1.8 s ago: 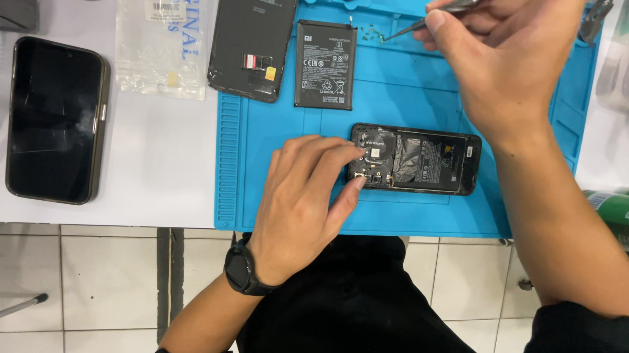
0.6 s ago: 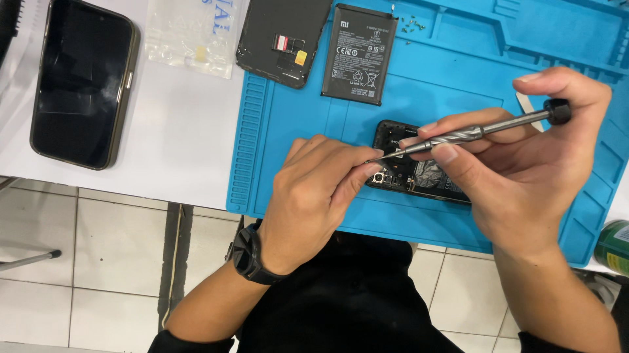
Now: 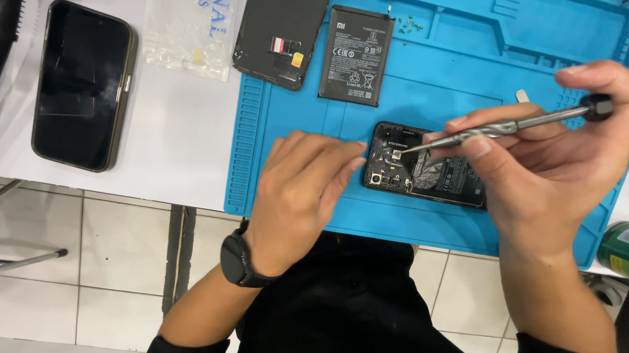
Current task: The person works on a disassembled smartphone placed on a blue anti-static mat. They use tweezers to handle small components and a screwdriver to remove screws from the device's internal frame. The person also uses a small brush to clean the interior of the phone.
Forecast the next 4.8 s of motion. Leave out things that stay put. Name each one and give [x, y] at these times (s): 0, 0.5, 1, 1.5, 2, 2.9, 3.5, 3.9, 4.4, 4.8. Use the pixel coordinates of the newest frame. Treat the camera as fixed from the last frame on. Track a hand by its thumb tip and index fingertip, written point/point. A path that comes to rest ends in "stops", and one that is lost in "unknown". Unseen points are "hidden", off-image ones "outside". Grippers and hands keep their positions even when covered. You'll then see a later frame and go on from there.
silver precision screwdriver with black cap: [506, 127] [568, 120] [546, 121] [534, 117] [510, 133] [519, 141] [528, 137] [620, 149] [488, 190] [460, 183]
black camera lens cover: hidden hidden hidden hidden hidden outside outside [481, 41] [433, 184] [417, 181]
tiny screw: [400, 153] [446, 136] [442, 136] [437, 134] hidden hidden hidden hidden hidden hidden
left hand: [360, 161]/[363, 149] [315, 133]/[351, 102] [339, 140]/[343, 117] [338, 141]/[344, 123] [338, 143]/[344, 125] [355, 126]/[356, 89] outside [433, 46]/[439, 31] [399, 166]/[401, 176] [401, 178]/[395, 183]
right hand: [467, 126]/[557, 90] [524, 109]/outside [501, 110]/[607, 89] [489, 109]/[586, 85] [493, 142]/[579, 61] [502, 133]/[534, 78] [495, 135]/[602, 67] [609, 153]/[607, 118] [450, 181]/[448, 165] [419, 186]/[426, 169]

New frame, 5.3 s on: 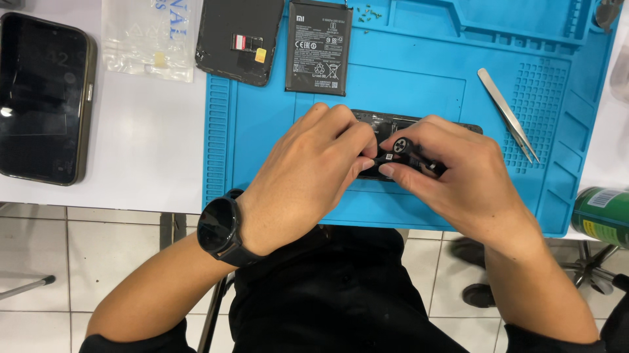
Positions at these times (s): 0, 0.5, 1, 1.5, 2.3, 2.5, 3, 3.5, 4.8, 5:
silver precision screwdriver with black cap: [421, 160] [415, 160] [415, 157] [415, 157] [414, 165] [414, 167] [413, 159] [546, 161] [572, 176] [580, 183]
black camera lens cover: [380, 159] [380, 158] [377, 158] [377, 158] [374, 165] [374, 163] [372, 159] [368, 162] [368, 169] [368, 169]
left hand: [365, 155]/[361, 159] [364, 154]/[357, 158] [357, 154]/[357, 159] [358, 158]/[358, 158] [344, 158]/[348, 170] [351, 164]/[362, 157] [350, 168]/[360, 167] [337, 183]/[365, 167] [285, 120]/[304, 156] [304, 121]/[304, 131]
right hand: [384, 169]/[387, 151] [383, 167]/[384, 151] [382, 168]/[386, 148] [382, 169]/[383, 147] [380, 174]/[383, 154] [378, 173]/[383, 155] [375, 176]/[391, 153] outside/[507, 155] [546, 168]/outside [556, 171]/outside

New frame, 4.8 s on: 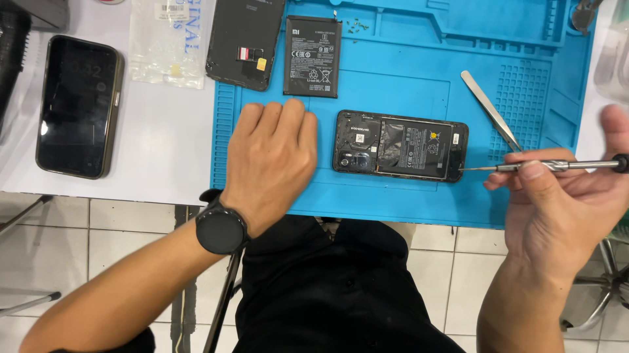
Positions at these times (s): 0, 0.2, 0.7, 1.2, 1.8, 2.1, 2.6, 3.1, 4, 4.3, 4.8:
silver precision screwdriver with black cap: [550, 166] [555, 170] [531, 193] [504, 196] [487, 169] [479, 169] [443, 172] [431, 172] [420, 167] [427, 168] [491, 200]
left hand: [279, 117]/[297, 149] [295, 116]/[294, 124] [372, 168]/[387, 171] [368, 162]/[385, 184] [318, 140]/[334, 122] [282, 140]/[287, 135] [279, 128]/[278, 141] [313, 149]/[313, 147] [335, 160]/[346, 158] [339, 159]/[347, 167] [348, 162]/[364, 189]
right hand: [524, 158]/[604, 116] [533, 160]/[614, 134] [508, 183]/[505, 184] [462, 174]/[554, 166] [459, 166]/[544, 132] [459, 164]/[529, 140] [422, 169]/[469, 144] [401, 190]/[426, 162] [408, 170]/[391, 151] [396, 174]/[404, 150] [480, 212]/[551, 180]

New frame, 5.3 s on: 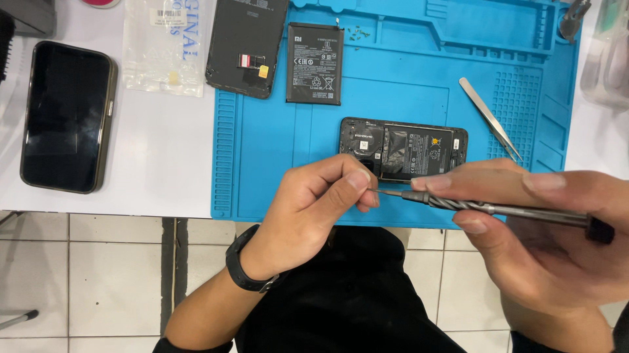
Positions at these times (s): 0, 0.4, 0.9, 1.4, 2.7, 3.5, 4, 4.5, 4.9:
silver precision screwdriver with black cap: [493, 209] [474, 168] [440, 144] [437, 136] [410, 41] [438, 137] [442, 147] [438, 148] [489, 133]
left hand: [363, 174]/[372, 202] [369, 173]/[380, 139] [343, 165]/[373, 139] [339, 168]/[373, 143] [338, 174]/[368, 144] [351, 163]/[346, 142] [349, 162]/[342, 159] [349, 163]/[342, 161] [354, 168]/[339, 170]
right hand: [475, 213]/[548, 182] [452, 168]/[509, 141] [424, 142]/[453, 111] [427, 141]/[434, 116] [392, 38]/[427, 13] [445, 125]/[484, 113] [435, 140]/[479, 126] [429, 144]/[472, 131] [471, 128]/[537, 50]

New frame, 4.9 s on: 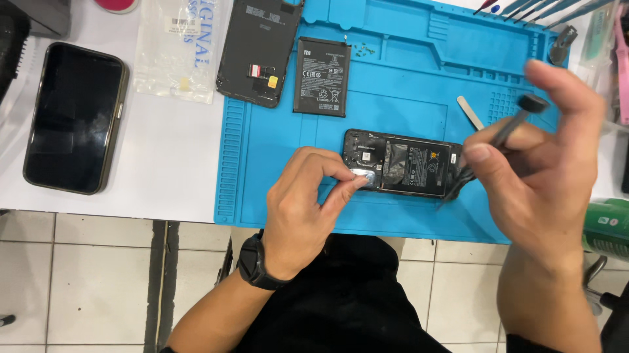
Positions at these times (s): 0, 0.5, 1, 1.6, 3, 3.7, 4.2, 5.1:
silver precision screwdriver with black cap: [488, 149] [419, 104] [426, 106] [426, 106] [426, 106] [426, 106] [415, 98] [484, 200]
left hand: [361, 178]/[346, 179] [361, 179]/[344, 184] [385, 195]/[371, 204] [361, 179]/[364, 218] [416, 232]/[409, 232] [389, 203]/[386, 200] [361, 198]/[347, 197] [375, 192]/[362, 194]
right hand: [472, 144]/[535, 75] [400, 120]/[412, 97] [398, 205]/[394, 195] [391, 209]/[402, 205] [435, 222]/[438, 230] [434, 306]/[431, 274] [414, 113]/[429, 103] [467, 203]/[533, 161]

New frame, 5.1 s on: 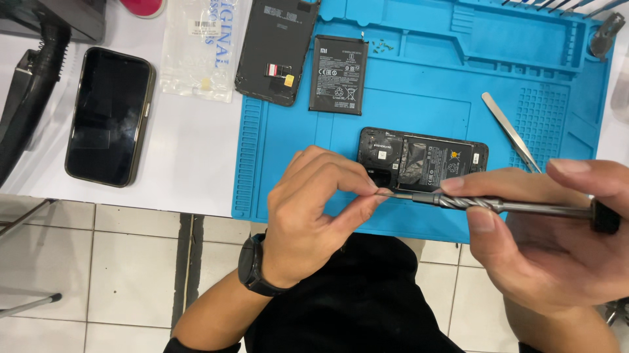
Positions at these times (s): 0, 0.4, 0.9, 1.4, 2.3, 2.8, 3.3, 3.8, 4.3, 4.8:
silver precision screwdriver with black cap: [496, 205] [461, 206] [501, 206] [494, 200] [591, 193] [574, 188] [440, 161] [407, 158] [396, 150] [401, 152]
left hand: [384, 193]/[370, 194] [382, 183]/[377, 189] [393, 179]/[385, 188] [398, 174]/[390, 186] [343, 28]/[359, 46] [384, 25]/[376, 49] [371, 67]/[350, 90] [314, 160]/[323, 161] [343, 174]/[339, 171] [326, 171]/[341, 177]
right hand: [481, 207]/[554, 164] [447, 221]/[490, 167] [492, 199]/[547, 171] [462, 211]/[510, 163] [541, 182]/[626, 161] [525, 180]/[607, 154] [425, 154]/[466, 127] [407, 158]/[432, 127] [413, 155]/[390, 107] [403, 145]/[404, 124]

